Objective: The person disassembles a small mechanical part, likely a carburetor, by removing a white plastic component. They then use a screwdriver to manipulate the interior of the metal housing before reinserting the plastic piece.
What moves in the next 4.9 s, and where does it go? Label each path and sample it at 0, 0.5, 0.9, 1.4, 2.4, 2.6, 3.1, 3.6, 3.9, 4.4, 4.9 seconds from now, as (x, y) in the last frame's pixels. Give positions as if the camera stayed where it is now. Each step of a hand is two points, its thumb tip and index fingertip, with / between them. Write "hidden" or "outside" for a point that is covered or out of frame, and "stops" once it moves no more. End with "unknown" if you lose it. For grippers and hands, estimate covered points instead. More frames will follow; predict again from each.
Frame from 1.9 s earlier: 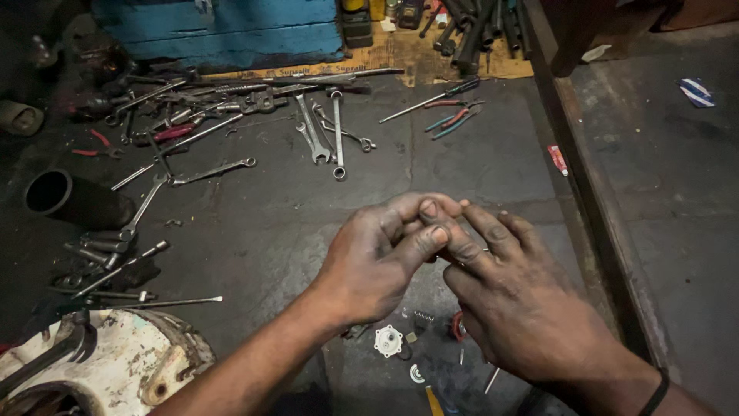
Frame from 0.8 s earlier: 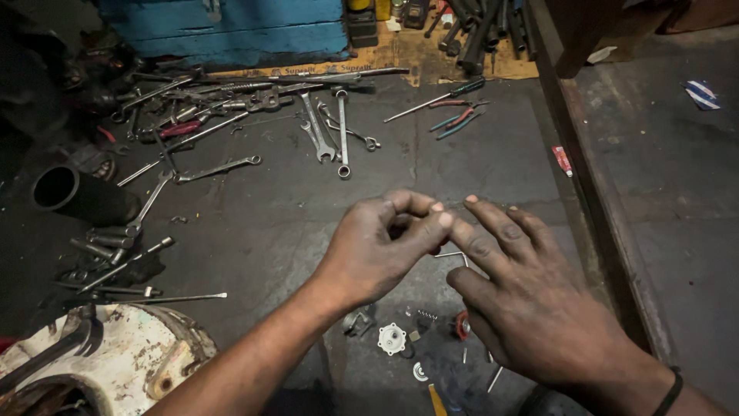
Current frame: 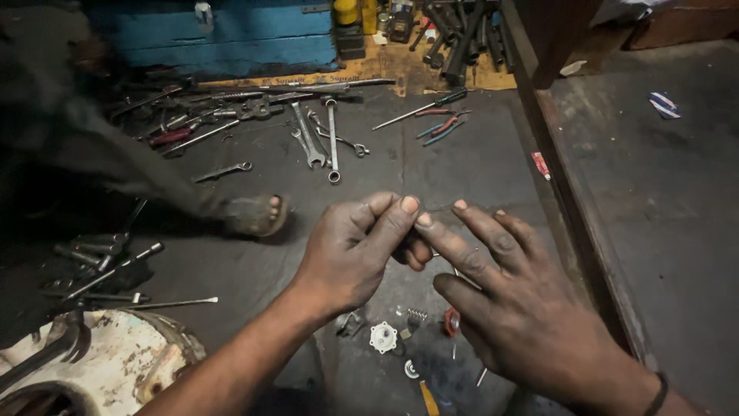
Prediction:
round metal pump housing with white interior: (383, 337) (383, 337) (383, 337) (373, 342) (387, 246) (377, 278) (411, 261) (407, 232) (414, 228) stops
small black rubber valve disc: hidden hidden hidden hidden (407, 227) (404, 254) (413, 243) (410, 224) (417, 220) (420, 221) (422, 218)
left hand: (411, 205)/(424, 233) (397, 225)/(380, 245) (342, 269)/(375, 256) (300, 309)/(297, 272) (342, 272)/(337, 242) (369, 234)/(374, 244) (375, 232)/(402, 240) (372, 214)/(390, 222) (380, 212)/(397, 221) stops
right hand: (452, 317)/(456, 291) (477, 293)/(467, 267) (426, 303)/(419, 286) (375, 356)/(384, 326) (405, 268)/(405, 208) (400, 299)/(400, 222) (420, 314)/(434, 232) (424, 293)/(431, 245) (426, 279)/(420, 242) (430, 281)/(430, 250) (430, 278)/(424, 240)

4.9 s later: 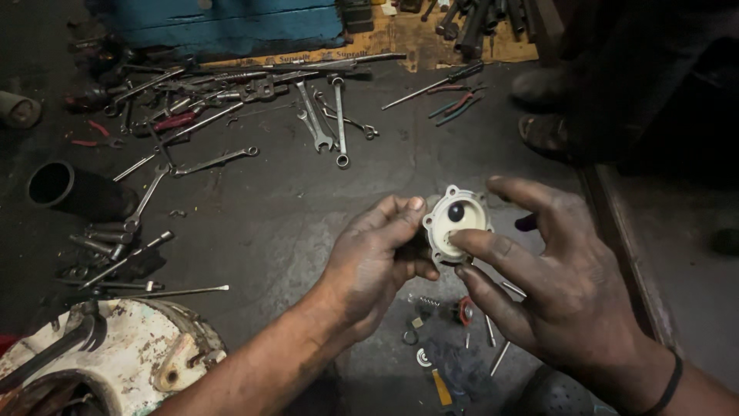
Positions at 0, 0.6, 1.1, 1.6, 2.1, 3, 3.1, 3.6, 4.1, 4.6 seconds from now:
round metal pump housing with white interior: (457, 225) (464, 251) (464, 255) (461, 256) (478, 263) (470, 280) (469, 279) (452, 281) (450, 271) (473, 308)
small black rubber valve disc: (456, 211) (460, 219) (456, 218) (457, 222) (460, 237) (473, 241) (471, 238) (463, 244) hidden hidden
left hand: (415, 202)/(432, 213) (419, 207)/(436, 212) (415, 208)/(433, 213) (416, 213)/(429, 220) (422, 216)/(437, 237) (440, 219)/(446, 243) (438, 218)/(447, 241) (428, 221)/(438, 242) (433, 208)/(432, 222) (435, 221)/(439, 237)
right hand: (465, 277)/(461, 238) (462, 277)/(469, 219) (461, 278)/(473, 220) (462, 282)/(479, 223) (477, 253)/(476, 213) (473, 243)/(487, 214) (472, 244)/(486, 214) (472, 254)/(478, 219) (458, 228)/(469, 199) (469, 240)/(480, 206)

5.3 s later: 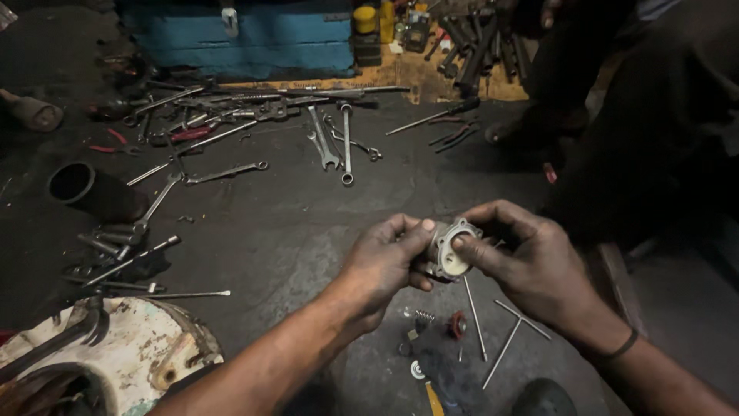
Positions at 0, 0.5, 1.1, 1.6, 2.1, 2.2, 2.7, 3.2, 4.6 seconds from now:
round metal pump housing with white interior: (454, 248) (454, 249) (454, 246) (450, 249) (445, 231) (443, 232) (444, 234) (439, 228) (432, 235)
left hand: (428, 222)/(435, 237) (431, 223)/(437, 238) (428, 221)/(436, 236) (429, 221)/(434, 238) (424, 214)/(431, 226) (424, 215)/(430, 225) (420, 215)/(428, 228) (403, 208)/(421, 218) (404, 212)/(417, 222)
right hand: (458, 244)/(460, 225) (462, 241)/(471, 216) (458, 244)/(463, 213) (457, 242)/(466, 216) (459, 227)/(471, 216) (459, 227)/(470, 215) (464, 228)/(473, 218) (475, 221)/(477, 224) (465, 242)/(461, 222)

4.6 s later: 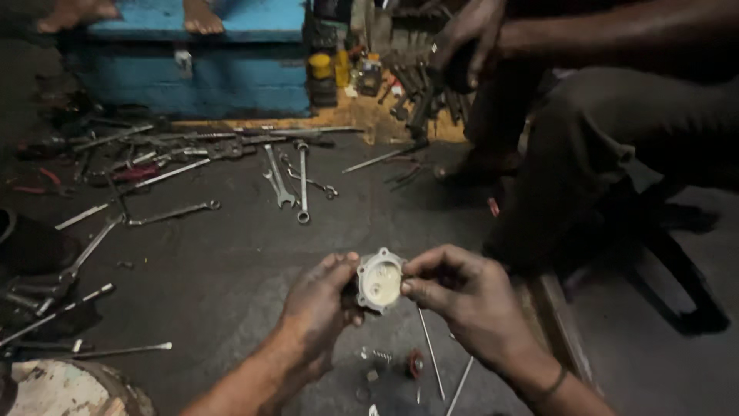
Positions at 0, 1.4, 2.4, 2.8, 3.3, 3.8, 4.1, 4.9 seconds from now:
round metal pump housing with white interior: (380, 281) (388, 288) (389, 290) (388, 287) (391, 288) (393, 293) stops
left hand: (352, 259)/(365, 268) (363, 262)/(374, 278) (366, 264)/(378, 282) (363, 263)/(373, 280) (365, 264)/(376, 281) (370, 264)/(381, 283) stops

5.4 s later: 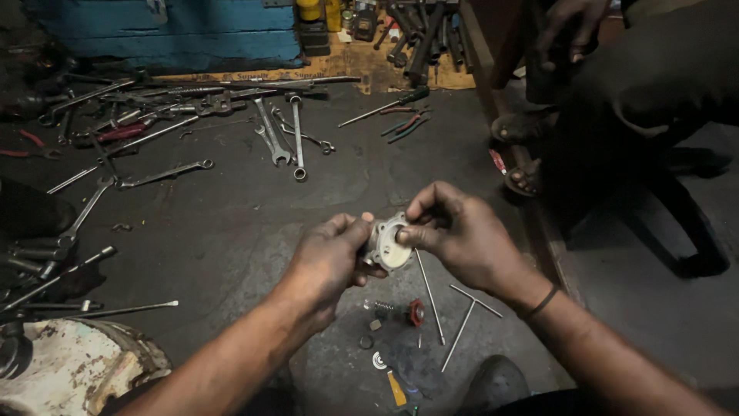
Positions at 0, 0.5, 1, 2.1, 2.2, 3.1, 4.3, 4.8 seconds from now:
round metal pump housing with white interior: (389, 243) (388, 244) (386, 245) (384, 247) (384, 249) (379, 221) (382, 221) (374, 219)
small black rubber valve disc: (398, 235) (398, 236) (394, 238) (391, 239) (391, 240) (389, 210) (397, 210) (419, 206)
left hand: (365, 218)/(378, 234) (365, 216)/(376, 233) (367, 215)/(376, 237) (364, 217)/(376, 236) (363, 219)/(374, 239) (352, 204)/(364, 216) (353, 206)/(366, 219) (339, 206)/(354, 207)
right hand: (401, 239)/(413, 222) (400, 236)/(410, 221) (398, 241)/(400, 226) (397, 241)/(399, 230) (394, 240)/(399, 229) (393, 218)/(406, 207) (401, 212)/(405, 207) (426, 207)/(438, 210)

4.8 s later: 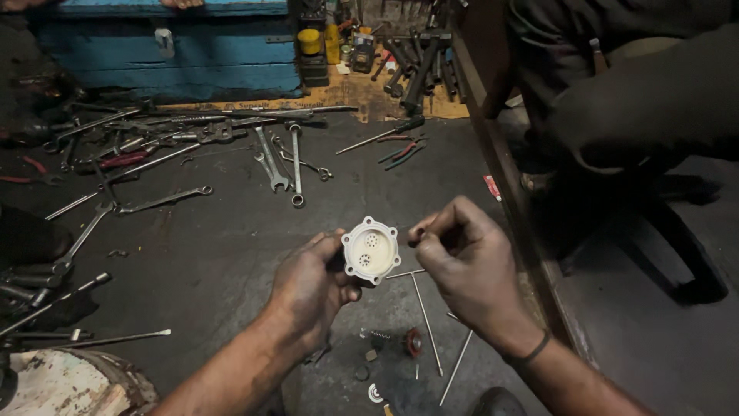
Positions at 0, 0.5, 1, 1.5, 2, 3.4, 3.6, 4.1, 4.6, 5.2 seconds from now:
round metal pump housing with white interior: (371, 251) (370, 248) (375, 249) (379, 254) (381, 249) (385, 256) (387, 256) (382, 260) (383, 261) (377, 264)
small black rubber valve disc: (415, 239) (402, 240) (401, 247) (391, 249) (389, 246) (394, 250) (393, 247) (391, 254) (390, 254) (385, 255)
left hand: (336, 238)/(351, 239) (338, 232)/(350, 234) (344, 225)/(357, 240) (353, 231)/(363, 247) (356, 229)/(367, 246) (363, 229)/(372, 246) (367, 228)/(375, 247) (368, 229)/(373, 249) (368, 229)/(374, 251) (363, 232)/(369, 254)
right hand: (421, 241)/(433, 243) (411, 250)/(405, 234) (408, 251)/(404, 241) (401, 254)/(396, 244) (399, 252)/(395, 240) (398, 252)/(395, 239) (398, 250)/(399, 240) (395, 257)/(404, 249) (396, 254)/(401, 247) (389, 258)/(395, 251)

